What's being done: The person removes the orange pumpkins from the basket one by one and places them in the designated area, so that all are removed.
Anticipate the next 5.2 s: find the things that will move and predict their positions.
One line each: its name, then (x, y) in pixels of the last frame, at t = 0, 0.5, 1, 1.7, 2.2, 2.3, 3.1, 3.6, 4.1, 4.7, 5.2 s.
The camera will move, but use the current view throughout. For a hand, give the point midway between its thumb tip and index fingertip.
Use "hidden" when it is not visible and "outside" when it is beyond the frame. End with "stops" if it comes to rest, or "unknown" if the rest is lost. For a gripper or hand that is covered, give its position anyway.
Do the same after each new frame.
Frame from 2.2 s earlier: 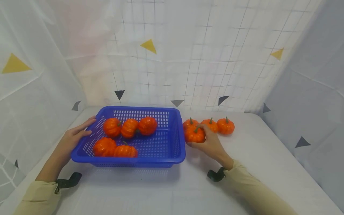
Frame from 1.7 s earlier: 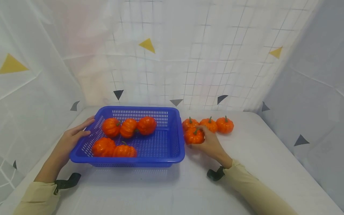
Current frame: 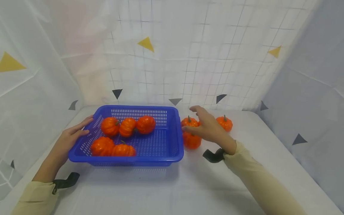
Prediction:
small orange pumpkin: (146, 125) (146, 125) (146, 125) (146, 125) (144, 126) (145, 126) (146, 130) (145, 130) (144, 128) (150, 121) (156, 119)
right hand: (189, 119) (160, 113) (151, 111) (146, 115) (145, 123) (145, 123) (147, 129) (147, 130) (145, 128) (152, 122) (157, 120)

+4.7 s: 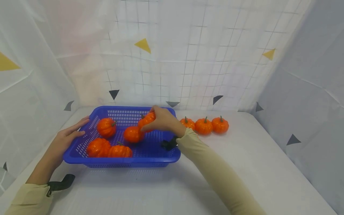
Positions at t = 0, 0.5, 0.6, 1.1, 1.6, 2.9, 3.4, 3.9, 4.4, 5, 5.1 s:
small orange pumpkin: (147, 122) (153, 120) (154, 120) (163, 119) (174, 117) (198, 121) (205, 126) (207, 129) (208, 133) (208, 138) (208, 138)
right hand: (149, 123) (154, 121) (156, 121) (164, 119) (176, 117) (200, 120) (207, 125) (210, 129) (211, 133) (212, 137) (212, 138)

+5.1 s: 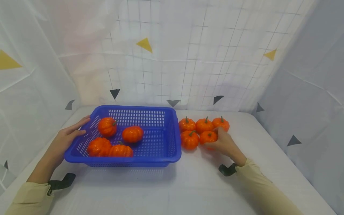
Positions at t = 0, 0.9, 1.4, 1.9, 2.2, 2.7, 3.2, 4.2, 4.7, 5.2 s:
small orange pumpkin: (133, 134) (133, 134) (133, 134) (133, 134) (133, 134) (133, 134) (131, 135) (131, 132) (136, 131) (139, 130)
right hand: (212, 138) (212, 140) (209, 126) (179, 121) (161, 120) (142, 122) (132, 131) (134, 134) (137, 131) (142, 131)

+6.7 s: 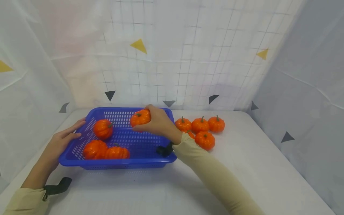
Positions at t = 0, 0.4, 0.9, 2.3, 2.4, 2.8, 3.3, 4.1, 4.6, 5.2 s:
small orange pumpkin: (140, 118) (149, 118) (157, 119) (197, 120) (200, 121) (209, 122) (218, 124) (224, 133) (223, 137) (223, 137)
right hand: (141, 121) (149, 120) (156, 121) (197, 120) (199, 121) (209, 121) (218, 124) (225, 132) (225, 137) (225, 136)

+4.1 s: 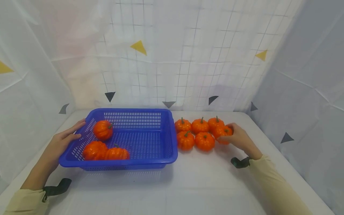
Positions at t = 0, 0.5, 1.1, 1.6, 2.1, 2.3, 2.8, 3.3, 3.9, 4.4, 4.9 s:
right hand: (225, 133) (225, 138) (224, 136) (217, 121) (189, 119) (175, 119) (143, 123) (126, 132) (118, 142) (119, 151) (119, 154)

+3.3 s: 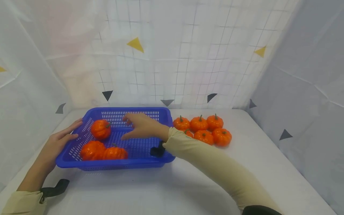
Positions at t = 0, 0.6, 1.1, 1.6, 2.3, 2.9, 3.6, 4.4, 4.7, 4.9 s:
small orange pumpkin: (115, 153) (115, 153) (115, 154) (116, 154) (119, 150) (118, 146) (124, 134) (138, 129) (152, 129) (157, 130)
right hand: (124, 131) (116, 141) (117, 151) (117, 153) (121, 149) (121, 147) (125, 135) (140, 129) (152, 129) (157, 130)

